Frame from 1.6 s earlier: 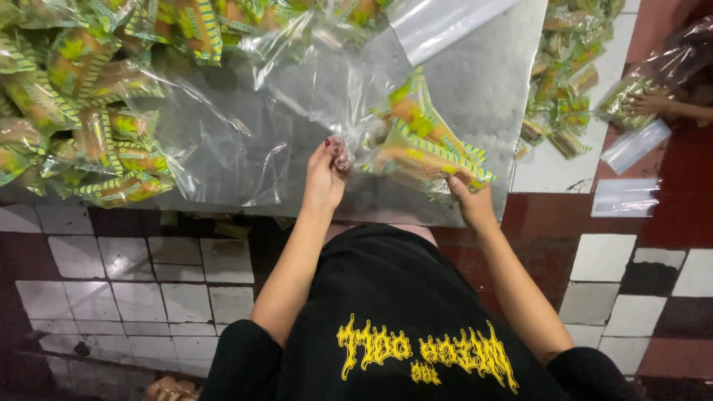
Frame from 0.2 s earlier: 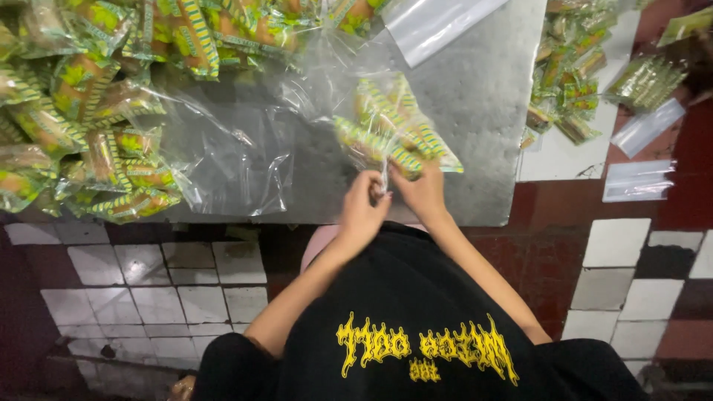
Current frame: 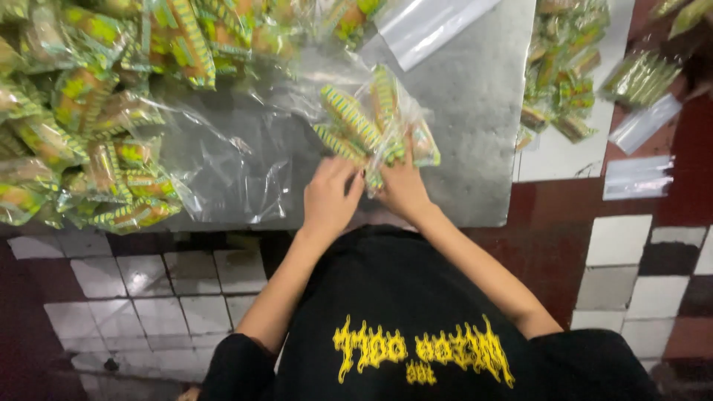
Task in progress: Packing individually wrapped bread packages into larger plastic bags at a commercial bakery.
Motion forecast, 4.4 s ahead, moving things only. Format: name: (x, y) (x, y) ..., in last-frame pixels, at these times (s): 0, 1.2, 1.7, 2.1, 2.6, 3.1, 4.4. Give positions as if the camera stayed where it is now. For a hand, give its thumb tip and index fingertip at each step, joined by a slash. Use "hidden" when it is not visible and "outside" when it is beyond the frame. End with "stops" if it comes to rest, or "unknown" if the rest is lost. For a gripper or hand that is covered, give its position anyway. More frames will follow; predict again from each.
bunch of green-and-yellow wrapped breads: (373, 125) (379, 98) (388, 119) (395, 119) (386, 120) stops
large clear plastic bag: (362, 111) (400, 124) (409, 145) (410, 151) (409, 149) (401, 142) (402, 143)
large clear plastic bag: (228, 162) (228, 162) (244, 118) (254, 100) stops
left hand: (371, 180)/(371, 169) (470, 215)/(479, 174) (347, 148)/(345, 126) (395, 142)/(385, 112) (367, 142)/(343, 140) (351, 129)/(324, 117) (412, 129)/(415, 94)
right hand: (366, 194)/(370, 167) (380, 155)/(380, 127) (380, 172)/(378, 141) (391, 170)/(383, 154) (391, 169)/(386, 163) (394, 163)/(391, 155) (422, 182)/(417, 165)

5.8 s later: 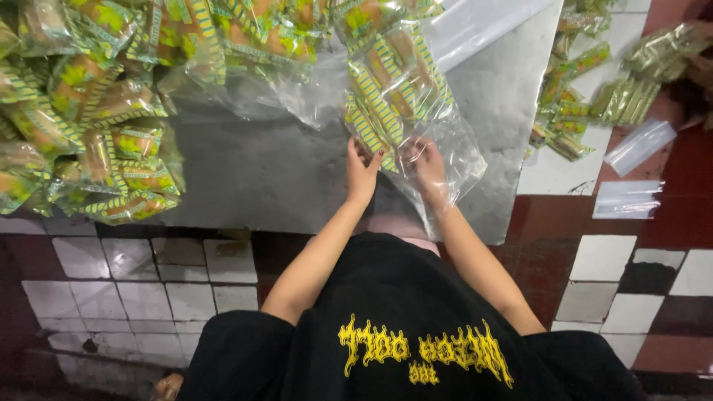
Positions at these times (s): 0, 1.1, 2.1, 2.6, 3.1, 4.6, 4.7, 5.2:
bunch of green-and-yellow wrapped breads: (392, 95) (396, 84) (396, 84) (393, 84) (396, 92) (381, 85) stops
large clear plastic bag: (414, 128) (421, 112) (427, 118) (424, 113) (423, 115) (415, 100) (418, 104) (419, 107)
single green-and-yellow wrapped bread: (373, 16) outside (454, 153) (416, 130) (395, 110) (382, 94) (385, 100) (385, 101)
left hand: (382, 151)/(352, 136) (379, 11)/outside (474, 208)/(501, 185) (374, 65)/(364, 35) (381, 83)/(365, 60) (357, 52)/(344, 22) (364, 66)/(347, 31) (371, 71)/(352, 30)
right hand: (406, 148)/(408, 136) (536, 130)/(547, 99) (480, 178)/(481, 181) (433, 159)/(442, 150) (412, 138)/(416, 117) (414, 118)/(415, 105) (414, 117)/(414, 108) (405, 118)/(408, 103)

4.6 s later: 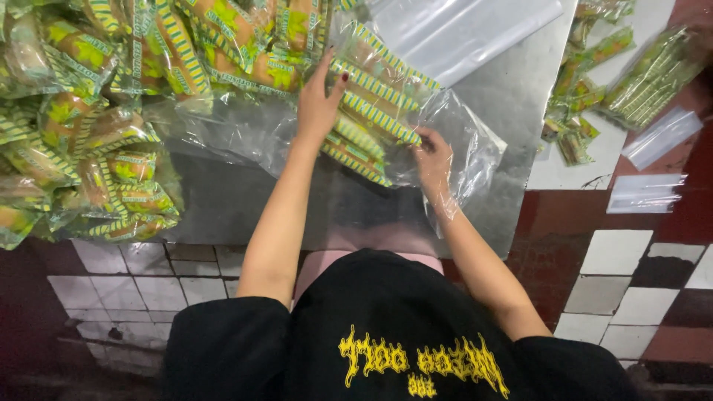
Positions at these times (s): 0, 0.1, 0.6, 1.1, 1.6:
single green-and-yellow wrapped bread: (379, 116) (382, 120) (383, 120) (379, 100) (375, 103)
left hand: (349, 80)/(334, 48) (357, 93)/(338, 58) (365, 96)/(343, 57) (403, 109)/(393, 70) (414, 110)/(409, 69)
right hand: (411, 144)/(412, 129) (412, 141)/(412, 132) (403, 140)/(406, 124) (417, 95)/(428, 87) (424, 106)/(423, 84)

